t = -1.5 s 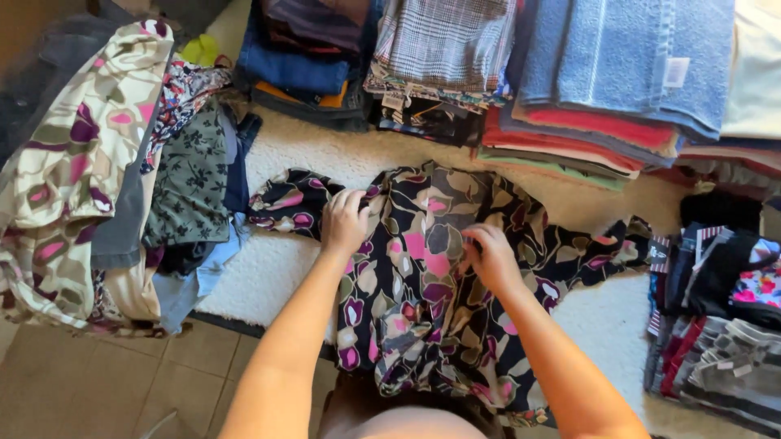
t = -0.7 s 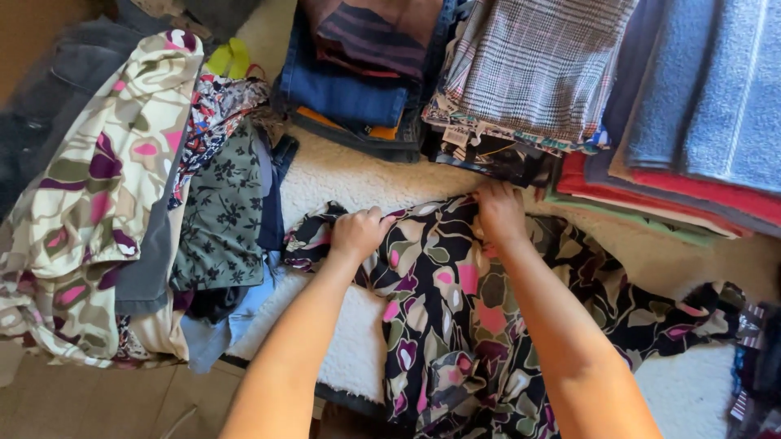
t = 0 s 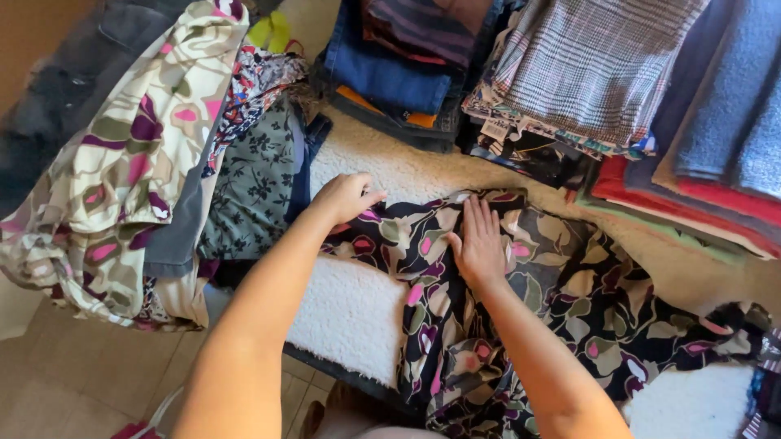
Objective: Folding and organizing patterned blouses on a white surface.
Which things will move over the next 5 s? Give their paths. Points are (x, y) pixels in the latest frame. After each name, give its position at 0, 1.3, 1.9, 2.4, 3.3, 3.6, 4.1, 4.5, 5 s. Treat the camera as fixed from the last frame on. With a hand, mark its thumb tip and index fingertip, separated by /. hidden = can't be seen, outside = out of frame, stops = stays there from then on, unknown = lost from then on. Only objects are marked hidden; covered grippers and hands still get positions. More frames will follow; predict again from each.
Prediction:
black blouse with pink and olive floral pattern: (522, 312) (513, 323) (514, 327) (513, 329) (514, 321) (513, 321) (515, 308) (511, 315) (505, 317)
left hand: (383, 201)/(364, 201) (315, 253)/(301, 260) (310, 256)/(284, 257) (321, 263)/(314, 248) (291, 272)/(279, 226) (293, 268)/(265, 245) (433, 247)/(432, 216) (368, 255)/(347, 215) (367, 251)/(342, 217)
right hand: (448, 233)/(469, 200) (457, 238)/(468, 211) (457, 239)/(475, 219) (452, 241)/(462, 215) (423, 247)/(452, 184) (425, 246)/(456, 183) (431, 244)/(458, 181) (424, 246)/(457, 182) (510, 262)/(535, 226)

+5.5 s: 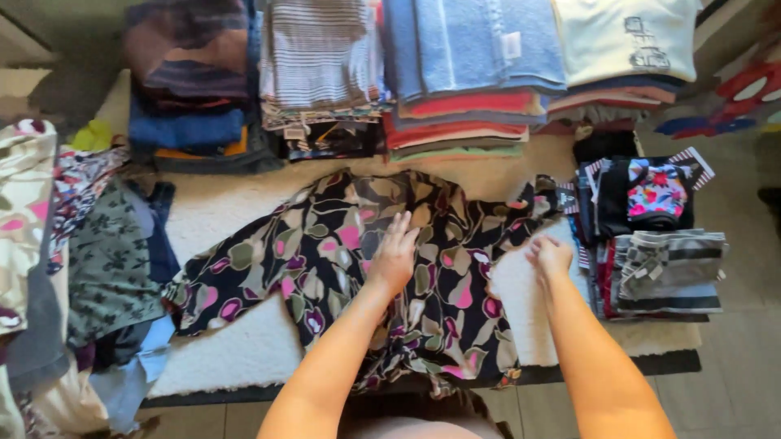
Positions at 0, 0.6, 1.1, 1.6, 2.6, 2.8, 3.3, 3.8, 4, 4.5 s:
black blouse with pink and olive floral pattern: (372, 271) (367, 284) (366, 282) (369, 278) (373, 278) (368, 277) (371, 277) (372, 281) (373, 282) (377, 287)
left hand: (412, 247)/(414, 228) (447, 240)/(432, 215) (454, 244)/(438, 210) (455, 244)/(438, 208) (464, 228)/(456, 198) (454, 237)/(455, 214) (478, 267)/(463, 212) (409, 250)/(402, 229) (326, 297)/(322, 288) (405, 323)/(392, 310)
right hand: (538, 235)/(541, 235) (559, 222)/(558, 224) (560, 300)/(588, 280) (579, 308)/(598, 273) (534, 297)/(536, 268) (482, 277)/(490, 247) (502, 299)/(531, 252) (506, 305)/(532, 247) (510, 296)/(532, 244) (494, 311)/(504, 314)

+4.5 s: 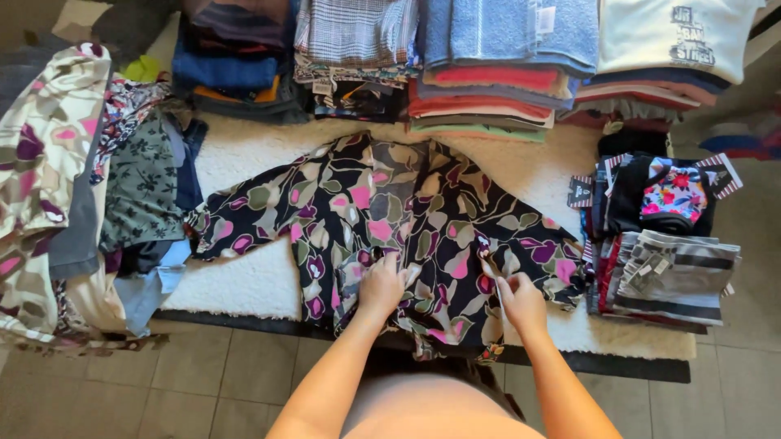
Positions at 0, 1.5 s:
left hand: (406, 274)/(396, 260) (368, 276)/(361, 261)
right hand: (495, 280)/(506, 287) (504, 340)/(509, 332)

